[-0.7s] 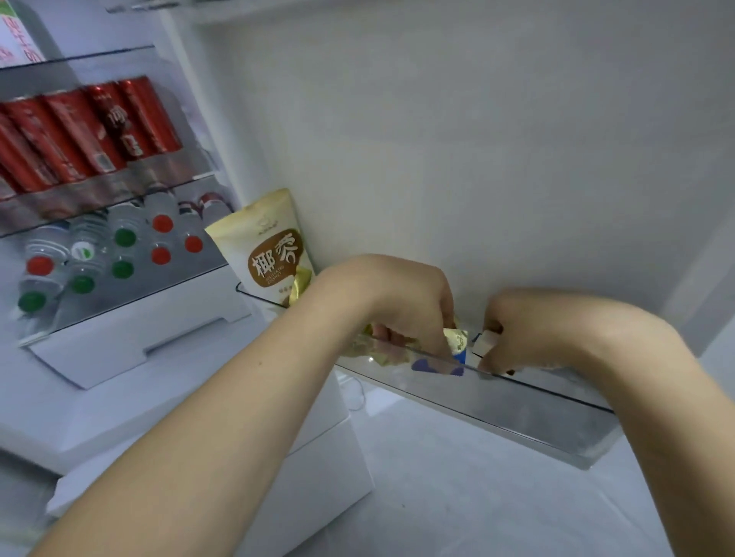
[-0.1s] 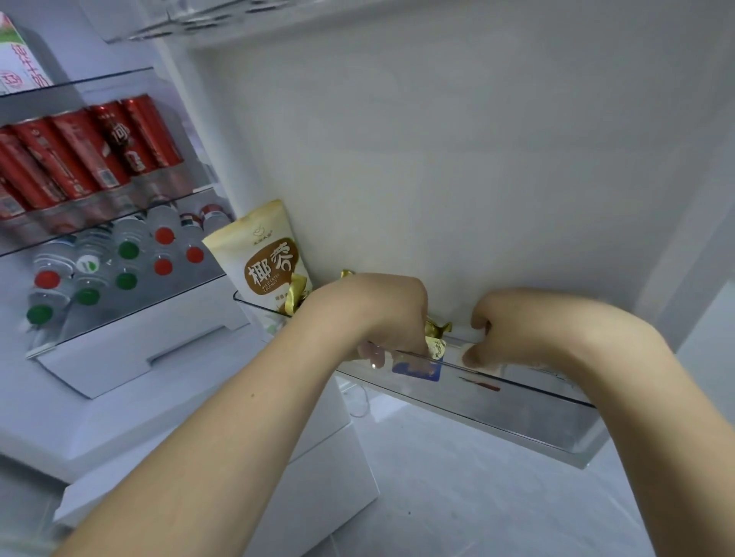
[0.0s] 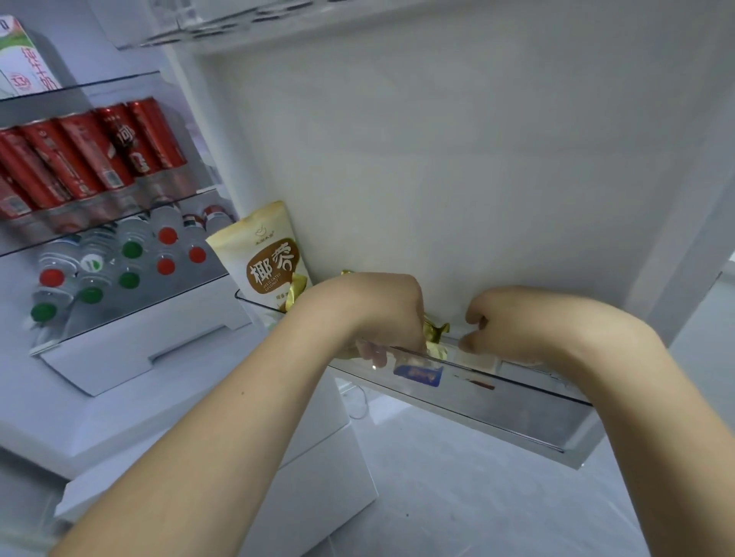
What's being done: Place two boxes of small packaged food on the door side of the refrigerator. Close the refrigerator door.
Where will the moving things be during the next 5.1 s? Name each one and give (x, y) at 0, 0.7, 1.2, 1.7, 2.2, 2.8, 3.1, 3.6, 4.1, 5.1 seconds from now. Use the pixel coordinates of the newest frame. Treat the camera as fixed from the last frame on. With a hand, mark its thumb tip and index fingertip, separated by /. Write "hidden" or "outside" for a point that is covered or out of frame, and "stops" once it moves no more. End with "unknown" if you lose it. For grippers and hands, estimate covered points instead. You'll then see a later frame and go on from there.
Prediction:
small food box with blue label: (419, 363) (426, 385) (426, 385) (426, 385) (426, 385) (426, 385) (426, 385) (426, 385) hidden hidden
small food box with blue label: (473, 365) (482, 407) (482, 407) (482, 407) (482, 407) (482, 407) (482, 407) (482, 407) hidden hidden
white refrigerator door: (459, 178) (459, 178) (459, 178) (459, 178) (461, 137) (459, 184) (364, 226) (121, 286) (15, 268) (37, 238)
left hand: (428, 344)/(410, 351) (423, 287)/(404, 260) (726, 58)/outside outside outside unknown
right hand: (459, 340)/(476, 329) (506, 246)/(487, 202) outside outside outside unknown

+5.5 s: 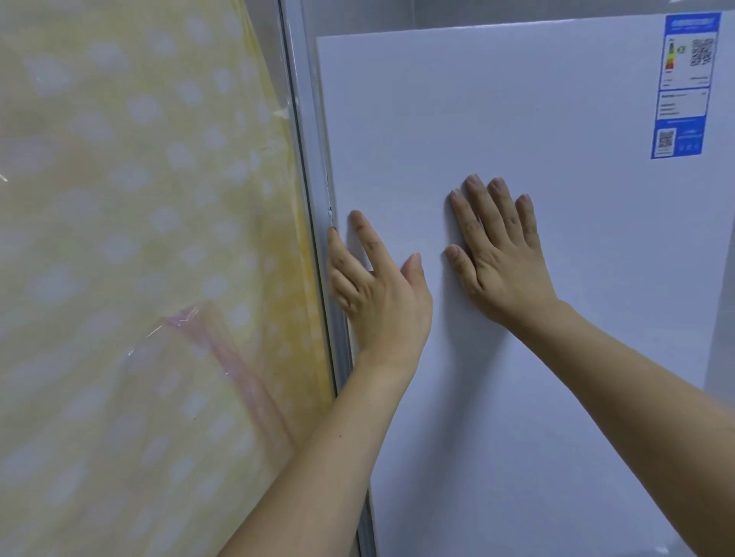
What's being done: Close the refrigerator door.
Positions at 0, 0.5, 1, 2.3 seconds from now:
white refrigerator door: (534, 322) (527, 310) (535, 294) (540, 281)
left hand: (413, 257)/(351, 224) (418, 247)/(355, 219) (421, 238)/(366, 215) (420, 235)/(385, 211)

